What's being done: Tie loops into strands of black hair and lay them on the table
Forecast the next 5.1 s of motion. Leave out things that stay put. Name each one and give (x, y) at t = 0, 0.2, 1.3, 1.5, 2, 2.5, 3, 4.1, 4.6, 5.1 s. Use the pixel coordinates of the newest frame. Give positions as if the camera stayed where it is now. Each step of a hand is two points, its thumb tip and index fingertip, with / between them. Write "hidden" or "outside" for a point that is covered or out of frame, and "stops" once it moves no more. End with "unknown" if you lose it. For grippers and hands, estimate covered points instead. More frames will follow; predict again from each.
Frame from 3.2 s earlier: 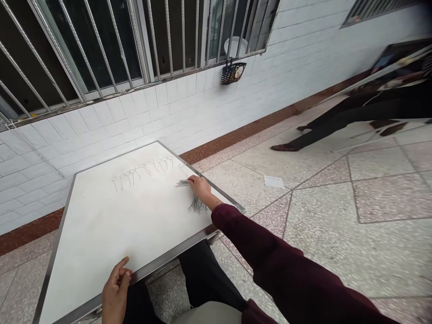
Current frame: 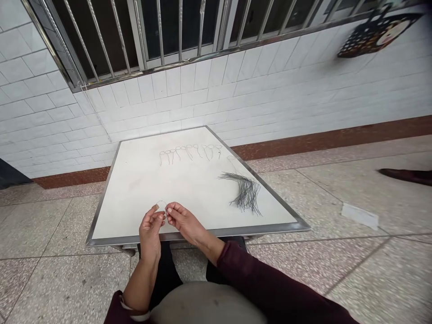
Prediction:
looped black hair strand: (162, 206) (167, 219) (190, 222) (189, 223) (199, 231) (204, 241) (201, 247) (210, 247) (201, 247) (216, 234)
left hand: (162, 214)/(157, 205) (160, 218)/(157, 210) (174, 225)/(165, 210) (173, 227)/(163, 209) (181, 233)/(172, 212) (182, 241)/(175, 215) (178, 253)/(177, 229) (183, 248)/(186, 225) (174, 249)/(178, 228) (180, 229)/(174, 207)
right hand: (167, 209)/(167, 210) (169, 218)/(168, 218) (183, 224)/(182, 218) (183, 223)/(180, 216) (189, 218)/(182, 215) (197, 223)/(190, 223) (197, 231)/(189, 232) (203, 236)/(191, 237) (199, 235)/(190, 236) (211, 223)/(202, 221)

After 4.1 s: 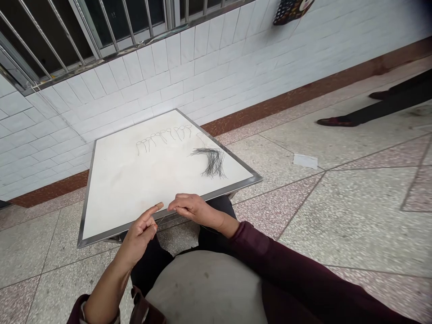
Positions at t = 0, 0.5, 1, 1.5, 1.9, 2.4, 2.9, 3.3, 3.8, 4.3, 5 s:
looped black hair strand: (164, 211) (161, 212) (168, 198) (172, 197) (168, 203) (168, 205) (166, 206) (166, 208) (162, 208) stops
left hand: (158, 222)/(160, 203) (152, 225)/(155, 208) (152, 207)/(147, 190) (154, 209)/(159, 193) (163, 207)/(161, 188) (160, 206)/(160, 189) (161, 206)/(158, 188) (160, 203)/(157, 187) (156, 203)/(155, 187) (156, 204)/(153, 188) (153, 207)/(153, 191)
right hand: (175, 208)/(166, 211) (172, 208)/(166, 211) (179, 195)/(173, 196) (183, 194)/(175, 195) (176, 203)/(168, 203) (172, 207)/(170, 201) (171, 209)/(166, 206) (169, 210)/(168, 205) (167, 210)/(163, 207) stops

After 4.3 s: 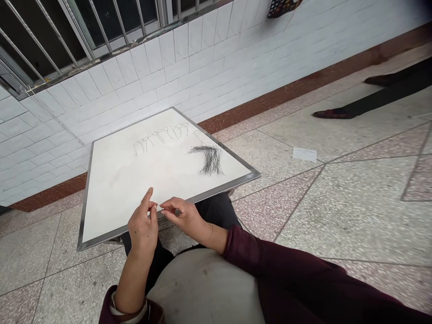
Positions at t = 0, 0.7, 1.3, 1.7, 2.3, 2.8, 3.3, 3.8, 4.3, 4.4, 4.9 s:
looped black hair strand: (159, 209) (157, 209) (155, 209) (155, 210) (154, 211) (151, 210) (152, 212) (145, 210) (147, 209) stops
left hand: (152, 205)/(150, 189) (150, 208)/(149, 192) (149, 209)/(147, 193) (149, 209)/(146, 194) (146, 209)/(143, 196) (132, 209)/(127, 197) (124, 210)/(119, 198) (139, 209)/(131, 196) (142, 208)/(137, 195) (144, 208)/(138, 195) (139, 209)/(135, 197)
right hand: (163, 210)/(161, 207) (164, 212)/(158, 208) (163, 213)/(156, 210) (164, 214)/(157, 211) (165, 215)/(159, 214) (170, 211)/(164, 212) (189, 199)/(183, 197) (151, 215)/(147, 209) (154, 210)/(147, 210) (155, 210)/(148, 210) (165, 213)/(158, 213)

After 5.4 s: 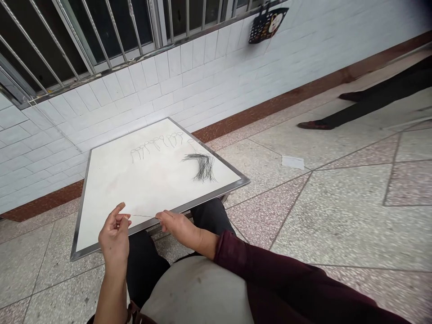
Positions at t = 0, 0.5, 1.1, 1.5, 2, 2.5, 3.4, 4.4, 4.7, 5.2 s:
looped black hair strand: (143, 216) (145, 215) (147, 217) (153, 216) (161, 187) (188, 160) (199, 154) hidden hidden hidden
looped black hair strand: (132, 156) (132, 156) (132, 156) (132, 156) (132, 156) (132, 156) (132, 156) (132, 156) (131, 156) (135, 176)
left hand: (127, 214)/(122, 204) (128, 213)/(123, 204) (127, 212)/(122, 204) (149, 209)/(145, 198) (143, 207)/(138, 198) (146, 212)/(143, 207) (150, 211)/(146, 208) (136, 210)/(136, 206) (137, 210)/(136, 205) (133, 210)/(132, 204)
right hand: (167, 224)/(156, 222) (167, 222)/(156, 217) (171, 219)/(165, 220) (156, 218)/(156, 216) (173, 194)/(174, 197) (191, 167)/(190, 169) (207, 158)/(206, 159) (130, 170)/(130, 163) (128, 171)/(129, 165) (141, 190)/(138, 185)

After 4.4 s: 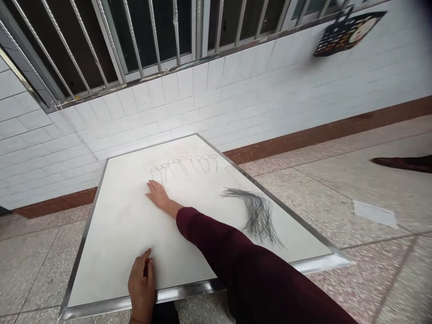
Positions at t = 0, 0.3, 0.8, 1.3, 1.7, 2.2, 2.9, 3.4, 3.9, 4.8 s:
looped black hair strand: (153, 175) (151, 176) (154, 206) (148, 225) (165, 314) (178, 323) outside outside outside outside
left hand: (151, 260)/(150, 249) (151, 260)/(151, 249) (147, 260)/(146, 247) (145, 258)/(140, 245) (144, 273)/(140, 251) (170, 303)/(159, 270) outside/(171, 281) (175, 323)/(161, 282) outside/(172, 282) outside/(180, 286)
right hand: (148, 193)/(147, 183) (144, 192)/(146, 184) (159, 225)/(156, 216) (161, 236)/(162, 238) (182, 307)/(183, 298) (182, 318)/(173, 286) (182, 309)/(183, 306) (184, 319)/(183, 305) (192, 298)/(183, 290) (193, 292)/(190, 293)

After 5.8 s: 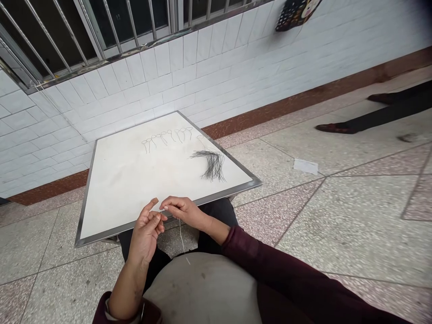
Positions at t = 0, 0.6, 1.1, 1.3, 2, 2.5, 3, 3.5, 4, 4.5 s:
left hand: (160, 212)/(156, 199) (162, 222)/(161, 205) (151, 213)/(143, 197) (161, 211)/(154, 195) (162, 212)/(152, 194) (162, 213)/(154, 195) (155, 206)/(146, 191) (156, 207)/(148, 192) stops
right hand: (165, 206)/(161, 209) (166, 210)/(162, 214) (172, 198)/(169, 201) (170, 202)/(165, 205) (167, 209)/(165, 208) (165, 213)/(164, 213) (162, 208)/(157, 207) (163, 210)/(158, 210) (164, 209)/(158, 207) (165, 208)/(163, 209)

